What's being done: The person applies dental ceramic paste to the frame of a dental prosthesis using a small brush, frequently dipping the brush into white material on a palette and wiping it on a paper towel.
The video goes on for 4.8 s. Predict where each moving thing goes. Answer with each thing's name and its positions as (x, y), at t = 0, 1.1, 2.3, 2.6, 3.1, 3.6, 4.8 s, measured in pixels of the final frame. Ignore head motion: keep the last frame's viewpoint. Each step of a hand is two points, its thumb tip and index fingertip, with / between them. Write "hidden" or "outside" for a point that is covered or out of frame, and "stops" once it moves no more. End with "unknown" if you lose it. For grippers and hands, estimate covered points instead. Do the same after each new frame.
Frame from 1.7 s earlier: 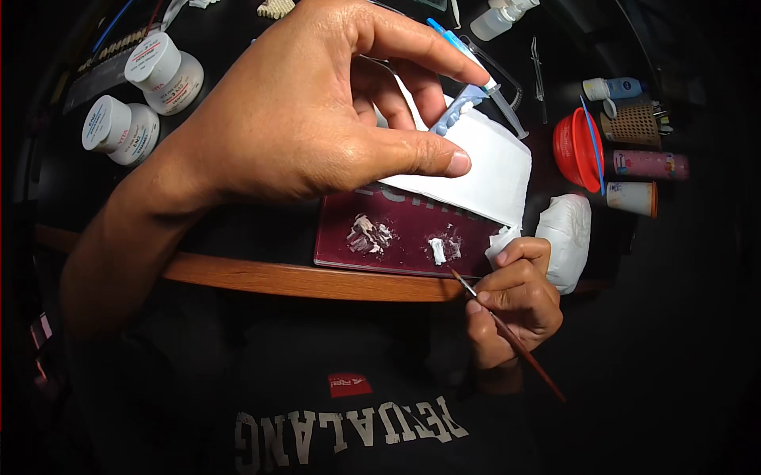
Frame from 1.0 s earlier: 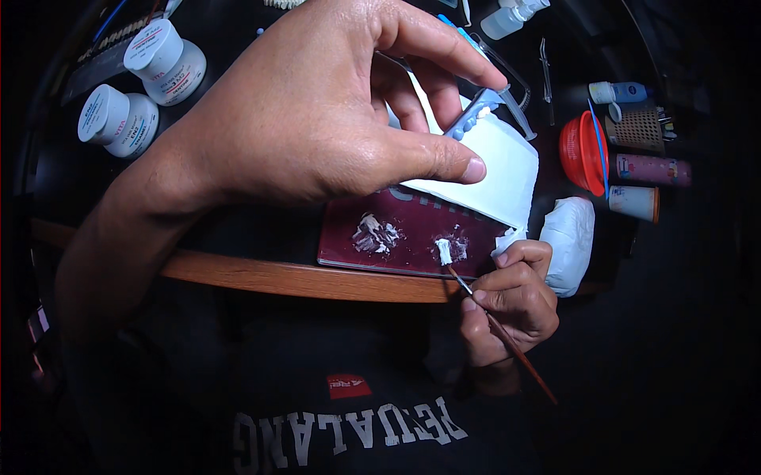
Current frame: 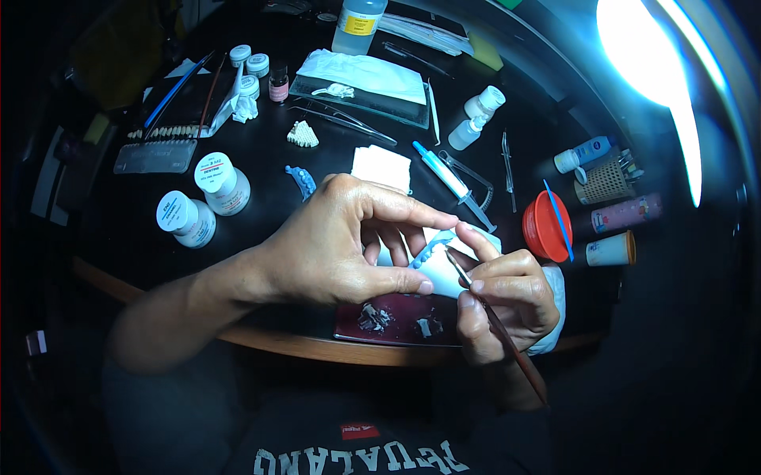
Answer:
small red-handled brush: (502, 329) (493, 330) (494, 334) (494, 334) (495, 330) (498, 332) (537, 333)
blue dental model with ceramic teeth: (433, 246) hidden (432, 253) (433, 253) (434, 253) (434, 253) (427, 226)
right hand: (466, 292)/(478, 280) (456, 299)/(470, 288) (459, 298)/(470, 292) (458, 297)/(469, 291) (462, 296)/(473, 289) (463, 297)/(478, 290) (516, 307)/(534, 299)

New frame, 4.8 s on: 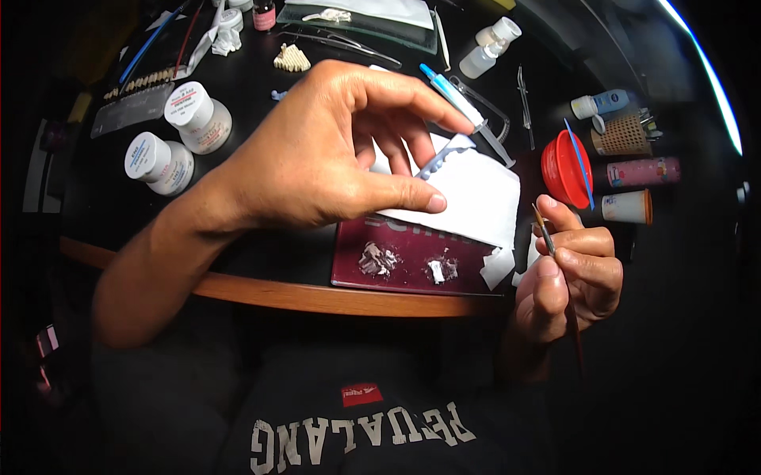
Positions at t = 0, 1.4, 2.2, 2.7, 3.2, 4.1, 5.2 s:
small red-handled brush: (567, 290) (523, 321) (520, 285) stops
blue dental model with ceramic teeth: (444, 156) (451, 182) (452, 192) stops
left hand: (432, 209)/(461, 136) (438, 229)/(471, 163) (439, 243)/(471, 176) unknown
right hand: (543, 257)/(567, 249) (496, 297)/(511, 290) (487, 248)/(506, 236) (488, 239)/(501, 234) (483, 247)/(498, 239) (483, 248)/(503, 238) (492, 244)/(505, 239)

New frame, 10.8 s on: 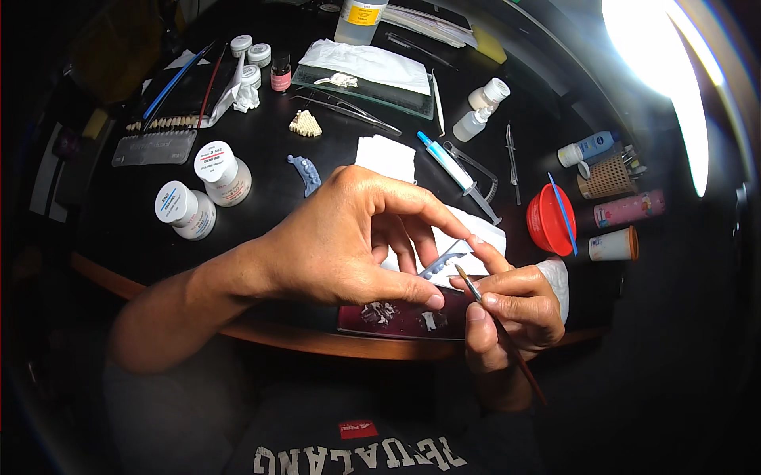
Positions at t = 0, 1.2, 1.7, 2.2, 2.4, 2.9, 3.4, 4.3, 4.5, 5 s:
small red-handled brush: (502, 332) (499, 335) (499, 334) (613, 292) (598, 229) (595, 321) (558, 333) (516, 312) (515, 315) (508, 320)
blue dental model with ceramic teeth: (445, 258) (444, 258) (444, 258) (447, 247) (435, 243) (440, 228) (431, 217) (443, 237) stops
left hand: (434, 305)/(461, 240) (434, 309)/(457, 241) (432, 307)/(457, 241) (433, 294)/(452, 228) (422, 289)/(442, 220) (433, 279)/(446, 215) (435, 258)/(436, 197) (429, 277)/(450, 215) (429, 277)/(450, 220) (425, 281)/(448, 224)
right hand: (472, 303)/(488, 295) (471, 302)/(488, 294) (471, 303)/(486, 294) (587, 245)/(596, 245) (563, 221)/(564, 227) (578, 303)/(583, 296) (533, 312)/(549, 302) (480, 284)/(495, 266) (479, 286)/(497, 267) (473, 287)/(486, 277)

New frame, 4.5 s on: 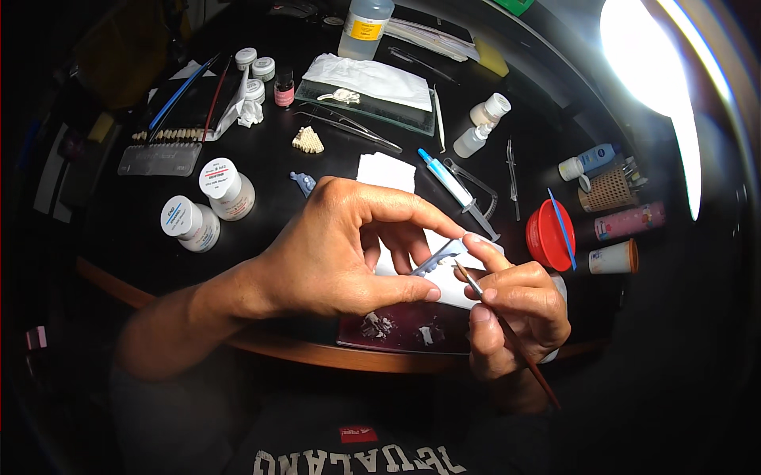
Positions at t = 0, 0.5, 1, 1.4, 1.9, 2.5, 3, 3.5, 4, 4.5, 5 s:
small red-handled brush: (509, 332) (501, 337) (502, 336) (504, 335) (498, 337) (500, 340) (520, 326) (526, 325) (513, 362) (473, 396) (470, 396)
blue dental model with ceramic teeth: (439, 256) (436, 261) (439, 262) (439, 262) (438, 263) (437, 265) (434, 250) (424, 251) (415, 205) (422, 232) (424, 234)
right hand: (475, 303)/(491, 286) (468, 304)/(480, 296) (472, 303)/(481, 296) (475, 304)/(485, 296) (466, 308)/(479, 299) (473, 310)/(480, 306) (486, 291)/(498, 284) (491, 287)/(499, 279) (485, 340)/(492, 335) (448, 373)/(452, 368) (446, 371)/(451, 365)

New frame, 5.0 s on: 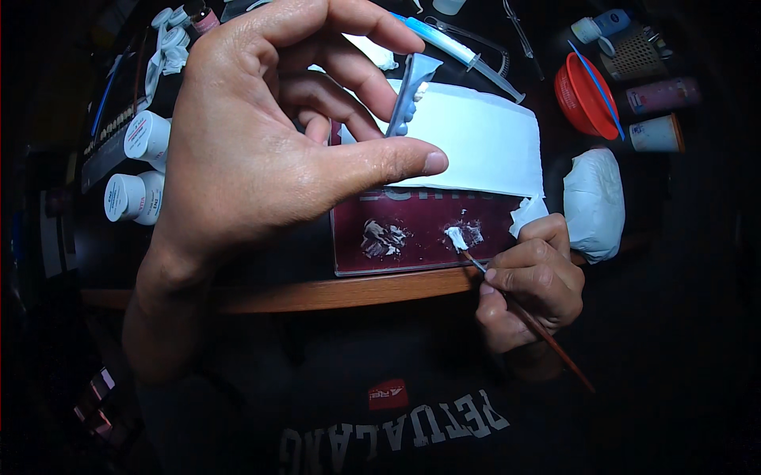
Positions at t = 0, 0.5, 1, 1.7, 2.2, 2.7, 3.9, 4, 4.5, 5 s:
small red-handled brush: (527, 319) (529, 320) (531, 319) (571, 290) (527, 252) (519, 254) stops
blue dental model with ceramic teeth: (410, 94) (414, 96) (417, 95) (429, 122) (402, 108) (398, 109) (400, 107) stops
left hand: (408, 158)/(411, 51) (414, 161)/(419, 57) (418, 160)/(420, 59) (445, 191)/(422, 80) (435, 170)/(380, 63) (426, 169)/(373, 60) (426, 166)/(375, 60) (426, 167)/(374, 61) (431, 166)/(376, 60) (439, 151)/(380, 66)
right hand: (491, 286)/(497, 279) (491, 286)/(497, 282) (491, 283)/(498, 280) (536, 257)/(558, 235) (480, 191)/(495, 164) (460, 196)/(482, 171) (455, 196)/(483, 168) (452, 195)/(479, 167) (467, 190)/(479, 171) (458, 195)/(485, 164)

